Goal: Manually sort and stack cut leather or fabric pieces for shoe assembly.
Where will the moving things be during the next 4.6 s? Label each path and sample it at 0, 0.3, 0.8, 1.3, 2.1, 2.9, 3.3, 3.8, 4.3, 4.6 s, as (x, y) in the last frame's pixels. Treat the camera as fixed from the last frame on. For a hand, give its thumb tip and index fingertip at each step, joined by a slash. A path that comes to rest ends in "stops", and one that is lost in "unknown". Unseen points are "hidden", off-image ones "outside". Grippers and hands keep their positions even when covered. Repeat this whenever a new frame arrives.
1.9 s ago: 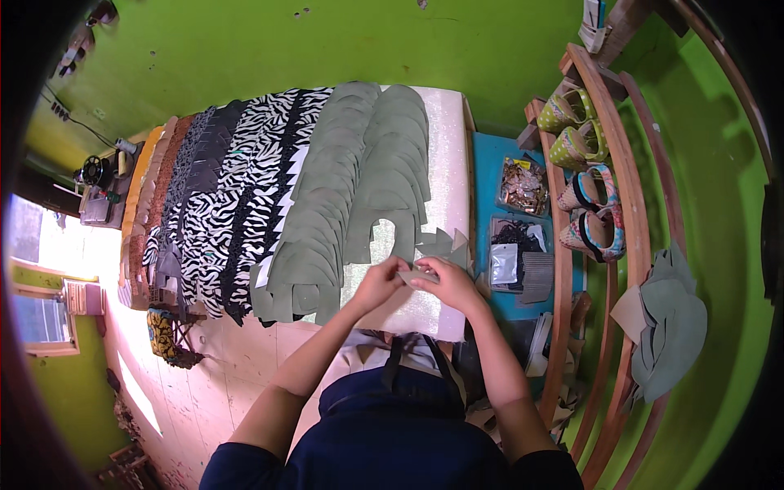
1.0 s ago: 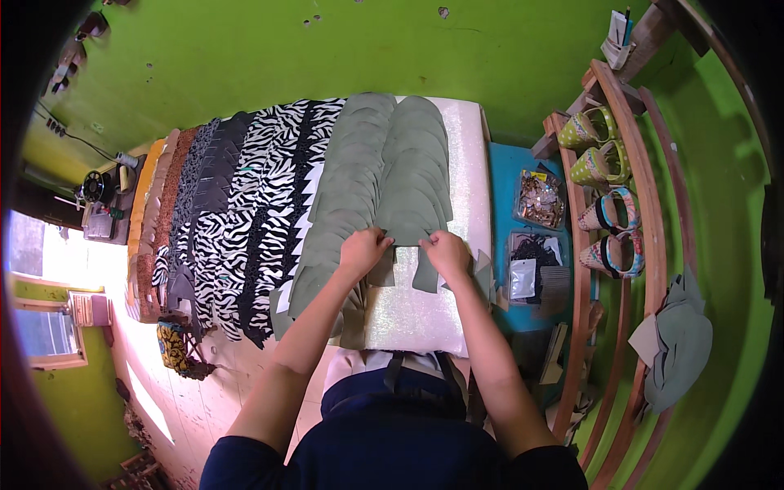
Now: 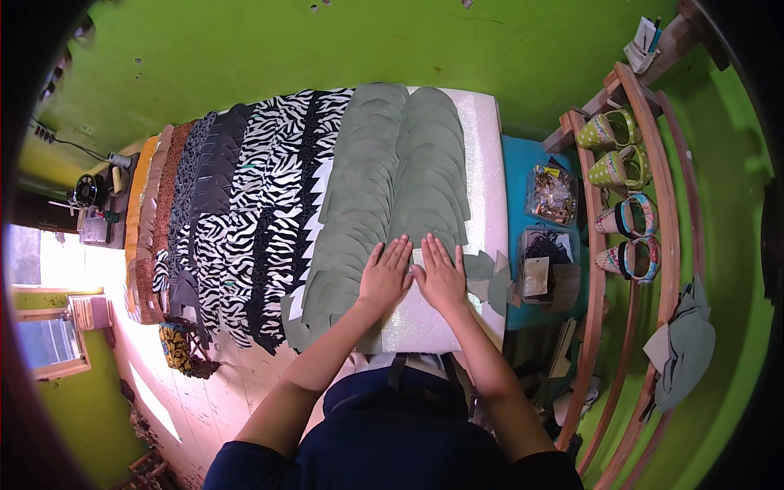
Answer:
bunch of small green and tan leather pieces: (486, 276) (486, 276) (486, 276) (486, 276) (492, 259) (470, 181) (464, 191) (472, 197) stops
left hand: (412, 272)/(408, 242) (412, 273)/(404, 243) (411, 267)/(405, 241) (399, 298)/(400, 281) (441, 287)/(443, 272) (429, 231)/(433, 212) (440, 223)/(443, 204) (453, 235)/(457, 210) (565, 319)/(583, 311) (657, 339)/(665, 335)
right hand: (416, 267)/(427, 239) (421, 272)/(438, 244) (423, 267)/(437, 241) (413, 298)/(414, 280) (490, 258)/(494, 248) (470, 190)/(479, 174) (463, 203)/(476, 182) (482, 225)/(483, 201) (568, 332)/(573, 320) (667, 378)/(677, 367)

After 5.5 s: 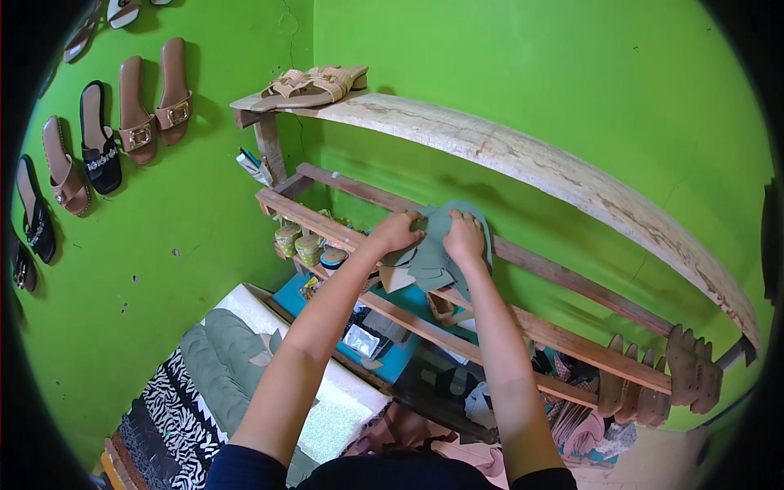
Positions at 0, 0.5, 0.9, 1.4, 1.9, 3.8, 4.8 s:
U-shaped green leather shoe upper: (448, 230) (436, 220) (423, 207) (340, 246) (286, 388) (293, 391) (285, 402)
left hand: (423, 234)/(420, 217) (421, 212)/(414, 197) (406, 194)/(405, 203) (315, 231)/(322, 239) (276, 387)/(278, 385) (291, 380)/(275, 372) (295, 433)/(284, 421)
right hand: (454, 231)/(453, 214) (449, 204)/(452, 198) (444, 187)/(440, 186) (353, 226)/(340, 225) (295, 358)/(287, 358) (287, 349)/(273, 338) (302, 368)/(292, 353)

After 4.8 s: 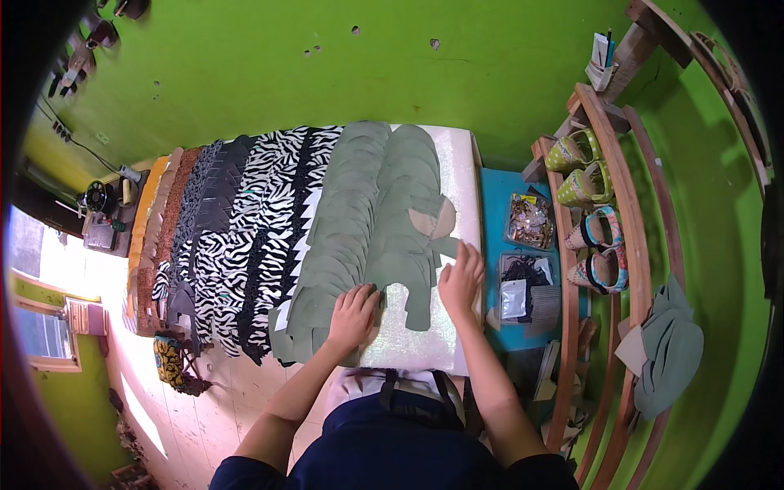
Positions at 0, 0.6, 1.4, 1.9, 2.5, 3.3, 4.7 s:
bunch of small green and tan leather pieces: (432, 219) (432, 219) (432, 219) (432, 219) (432, 219) (432, 218) (447, 226)
small green leather piece: (447, 246) (452, 249) (449, 251) (398, 276) (394, 280) (401, 281) (401, 281)
left hand: (372, 310)/(376, 292) (365, 310)/(361, 294) (389, 281)/(388, 265) (387, 279)/(379, 278) (383, 289)/(375, 284) (395, 280)/(392, 261) unknown
right hand: (447, 267)/(455, 246) (384, 311)/(374, 296) (451, 256)/(458, 247) (407, 274)/(413, 265) (405, 286)/(412, 274) (416, 240)/(434, 217) (431, 229)/(453, 209)

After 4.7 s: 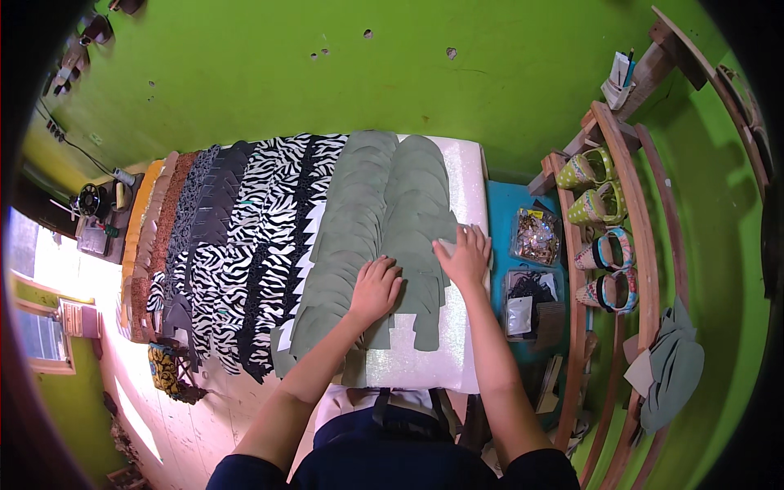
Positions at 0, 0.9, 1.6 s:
right hand: (438, 245)/(461, 224) (446, 233)/(448, 223) (477, 217)/(482, 200)

